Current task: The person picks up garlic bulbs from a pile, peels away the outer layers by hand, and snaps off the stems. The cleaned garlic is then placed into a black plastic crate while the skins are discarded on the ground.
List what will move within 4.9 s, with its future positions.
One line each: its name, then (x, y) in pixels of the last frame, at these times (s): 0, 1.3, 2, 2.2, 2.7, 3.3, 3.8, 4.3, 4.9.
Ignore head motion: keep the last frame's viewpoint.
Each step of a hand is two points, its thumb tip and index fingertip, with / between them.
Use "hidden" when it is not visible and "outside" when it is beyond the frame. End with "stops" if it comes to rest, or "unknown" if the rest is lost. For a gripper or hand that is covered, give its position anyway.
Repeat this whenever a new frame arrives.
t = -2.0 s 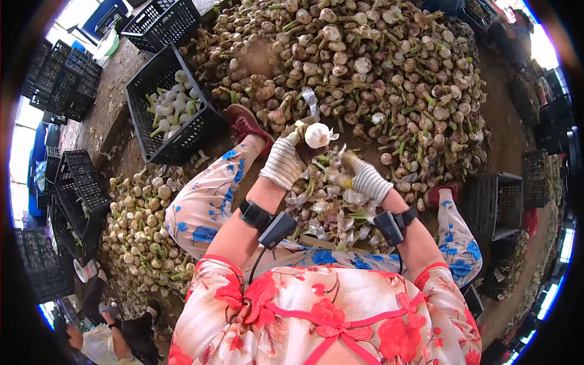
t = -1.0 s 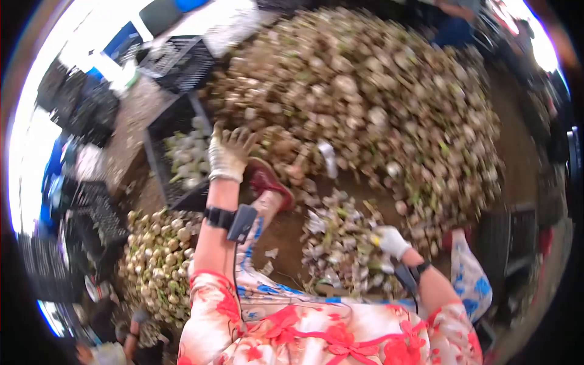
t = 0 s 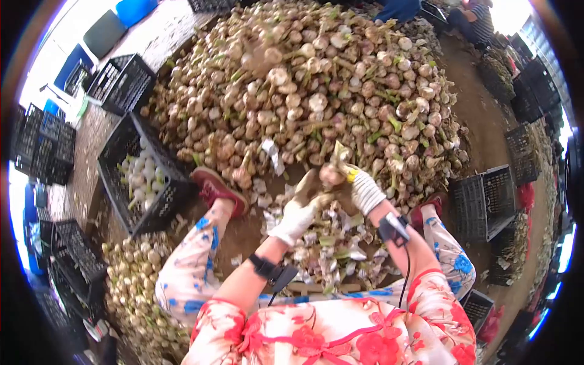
small knife with yellow handle: (349, 174) (304, 231) (311, 221) (308, 228) (308, 223) (312, 233) (298, 231) (310, 240) (324, 247)
garlic bulb with green stem: (331, 174) (269, 221) (278, 231) (280, 234) (279, 231) (255, 229) (255, 231) (248, 222) (261, 230)
left hand: (325, 197)/(310, 172) (281, 226)/(262, 198) (272, 243)/(273, 210) (271, 238)/(274, 214) (270, 239)/(276, 217) (238, 208)/(249, 208) (259, 220)/(255, 208) (227, 203)/(239, 200) (244, 210)/(248, 209)
right hand: (343, 164)/(334, 166) (292, 223)/(288, 216) (295, 213)/(291, 211) (292, 219)/(290, 216) (294, 215)/(296, 212) (300, 230)/(301, 215) (278, 228)/(277, 225) (298, 239)/(302, 230) (318, 248)/(326, 242)

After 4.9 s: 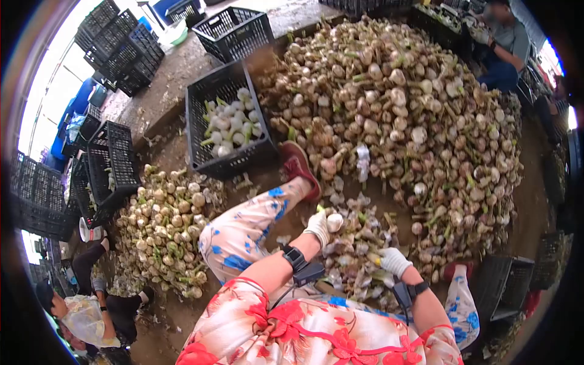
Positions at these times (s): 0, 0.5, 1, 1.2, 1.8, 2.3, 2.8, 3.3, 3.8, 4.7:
small knife with yellow handle: (375, 260) (405, 230) (397, 210) (393, 201) (403, 229) (392, 232) (389, 237) (394, 230) (400, 232) hidden
garlic bulb with green stem: hidden hidden (402, 195) (394, 190) (382, 224) (371, 220) (362, 205) (373, 216) (375, 218) (356, 190)
left hand: (326, 196)/(331, 198) (284, 121)/(289, 123) (345, 175)/(350, 178) (380, 183)/(380, 189) (375, 206)/(387, 208) (376, 213)/(378, 205) (363, 212)/(369, 196) (376, 219)/(380, 207) (377, 228)/(378, 202) (337, 182)/(349, 184)
right hand: (372, 259)/(378, 257) (405, 226)/(409, 223) (410, 192)/(409, 192) (399, 191)/(402, 187) (397, 217)/(391, 209) (390, 220)/(389, 214) (387, 223)/(386, 214) (388, 218)/(388, 209) (391, 219)/(387, 218) (378, 261)/(374, 240)

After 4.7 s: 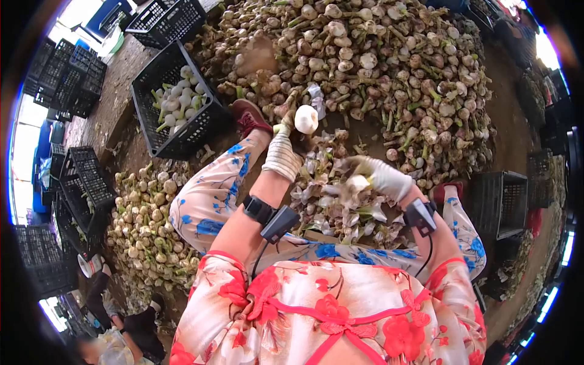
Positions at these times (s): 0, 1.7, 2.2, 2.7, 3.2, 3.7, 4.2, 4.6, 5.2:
small knife with yellow handle: hidden (341, 142) (359, 134) (373, 153) (365, 153) (363, 158) (364, 156) (365, 148) (355, 187)
garlic bulb with green stem: hidden hidden (337, 130) (348, 147) (335, 142) (330, 146) (325, 148) (329, 152) (307, 140)
left hand: (284, 116)/(298, 115) (308, 130)/(310, 134) (332, 127)/(334, 119) (346, 143)/(352, 134) (327, 136)/(331, 136) (323, 142)/(329, 132) (323, 141)/(329, 133) (329, 141)/(334, 136) (295, 124)/(310, 126)
right hand: (351, 186)/(340, 165) (348, 138)/(346, 128) (351, 121)/(345, 120) (362, 139)/(356, 138) (357, 139)/(351, 135) (355, 143)/(349, 140) (347, 149)/(345, 144) (350, 138)/(345, 142) (352, 187)/(358, 186)

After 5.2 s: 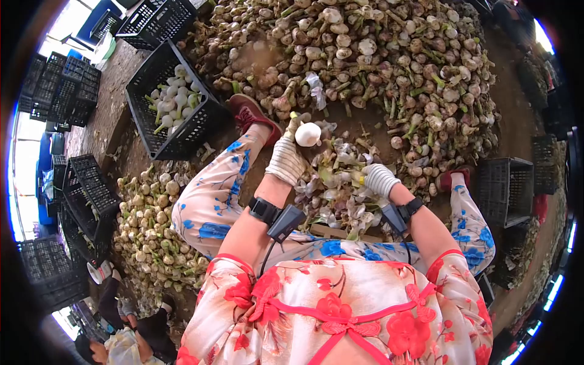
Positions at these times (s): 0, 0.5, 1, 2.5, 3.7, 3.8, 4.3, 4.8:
small knife with yellow handle: (360, 179) (352, 158) (313, 135) (361, 152) (362, 159) (357, 152) stops
garlic bulb with green stem: (308, 134) (154, 17) hidden hidden hidden hidden hidden hidden
garlic bulb with green stem: hidden hidden hidden (333, 137) (323, 146) (329, 148) stops
left hand: (294, 117)/(309, 119) (149, 56)/(171, 55) (284, 123)/(276, 115) (340, 140)/(331, 122) (326, 136)/(330, 125) (329, 138)/(334, 127) stops
right hand: (357, 180)/(363, 177) (349, 153)/(352, 141) (308, 131)/(305, 125) (353, 141)/(340, 143) (349, 152)/(345, 140) (345, 139)/(344, 129) (339, 140)/(336, 143) (341, 143)/(335, 146)

